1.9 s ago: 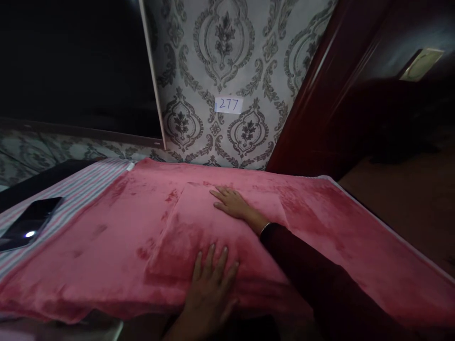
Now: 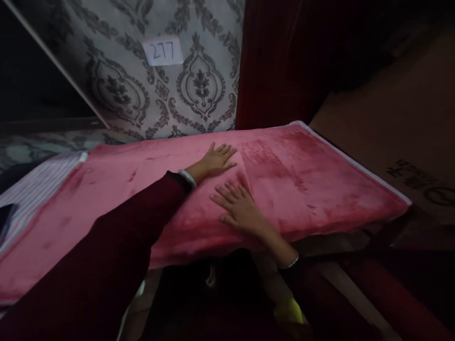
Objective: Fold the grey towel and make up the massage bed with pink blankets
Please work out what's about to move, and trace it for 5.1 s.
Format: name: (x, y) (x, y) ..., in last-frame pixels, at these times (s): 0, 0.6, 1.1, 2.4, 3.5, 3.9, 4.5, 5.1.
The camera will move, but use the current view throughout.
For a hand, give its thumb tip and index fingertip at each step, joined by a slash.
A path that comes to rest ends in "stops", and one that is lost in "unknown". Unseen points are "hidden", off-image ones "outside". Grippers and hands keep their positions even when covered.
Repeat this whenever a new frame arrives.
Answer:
left hand: (233, 163)/(234, 149) (198, 210)/(200, 190) (155, 218)/(154, 199) (184, 239)/(184, 218) (159, 241)/(156, 225) (182, 240)/(179, 219) (207, 241)/(198, 218) (221, 233)/(222, 210)
right hand: (215, 218)/(209, 197) (219, 216)/(213, 197) (237, 222)/(233, 203) (210, 232)/(202, 213) (143, 178)/(143, 167) (158, 203)/(151, 191) (178, 169)/(176, 160) (199, 188)/(193, 176)

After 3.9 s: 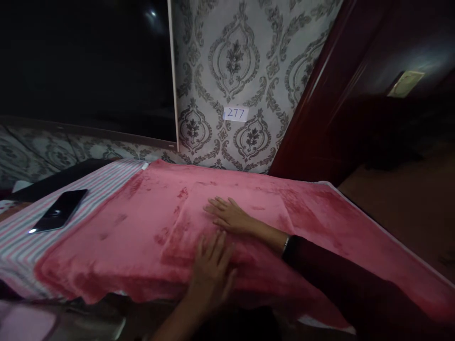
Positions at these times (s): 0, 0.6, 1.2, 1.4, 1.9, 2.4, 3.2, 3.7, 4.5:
left hand: (229, 265)/(232, 242) (247, 277)/(244, 248) (267, 271)/(271, 246) (284, 287)/(293, 255) (286, 290)/(289, 257) (292, 291)/(299, 259) (270, 288)/(279, 262) (183, 255)/(190, 230) (167, 244)/(175, 225)
right hand: (210, 220)/(203, 207) (223, 194)/(221, 186) (247, 217)/(240, 204) (254, 218)/(246, 205) (257, 193)/(252, 190) (269, 215)/(264, 203) (284, 236)/(274, 223) (296, 278)/(294, 248) (306, 274)/(296, 247)

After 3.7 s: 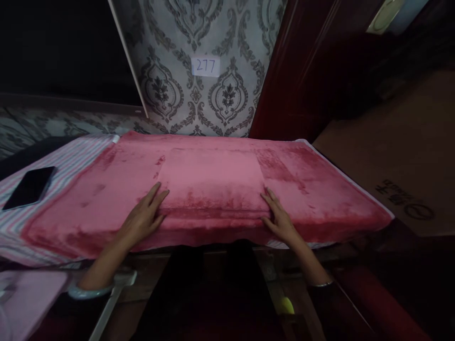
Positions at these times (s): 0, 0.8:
left hand: (163, 212)/(167, 192) (144, 204)/(150, 188)

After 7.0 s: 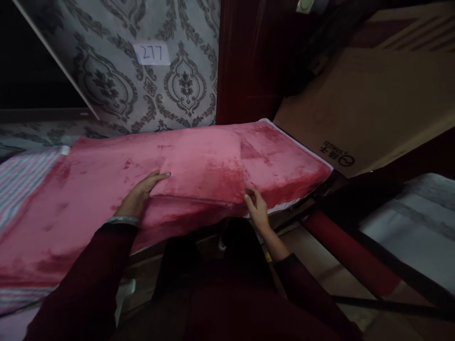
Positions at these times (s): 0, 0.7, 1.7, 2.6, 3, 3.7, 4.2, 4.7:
folded pink plush blanket: (202, 169) (184, 173) (190, 178) stops
left hand: (162, 189)/(169, 174) (144, 168)/(140, 165) (187, 153)/(189, 146) (194, 144)/(192, 138) (192, 142)/(190, 137) (187, 163)/(186, 153) (170, 166)/(166, 157) (172, 176)/(171, 162)
right hand: (245, 196)/(243, 191) (217, 199)/(213, 191) (197, 159)/(200, 147) (203, 159)/(209, 147) unknown

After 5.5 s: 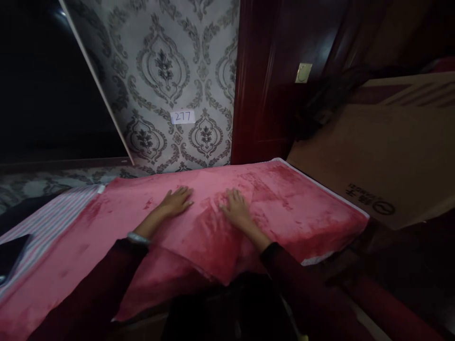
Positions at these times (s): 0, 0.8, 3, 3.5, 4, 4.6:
folded pink plush blanket: (205, 221) (205, 221) (249, 193) outside outside outside
left hand: (191, 201)/(192, 190) (204, 179)/(202, 176) unknown
right hand: (220, 206)/(226, 191) (229, 195)/(235, 184) (262, 189)/(265, 187) unknown

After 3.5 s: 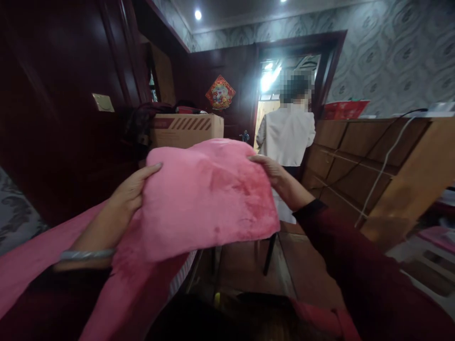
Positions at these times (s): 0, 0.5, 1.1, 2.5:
folded pink plush blanket: (209, 196) (258, 192) (258, 191) (262, 194)
left hand: (150, 186)/(153, 166) (234, 168)/(233, 173) (232, 168)/(228, 167) (169, 229)/(165, 214)
right hand: (246, 158)/(242, 166) (283, 169)/(280, 170) (286, 169)/(284, 166) unknown

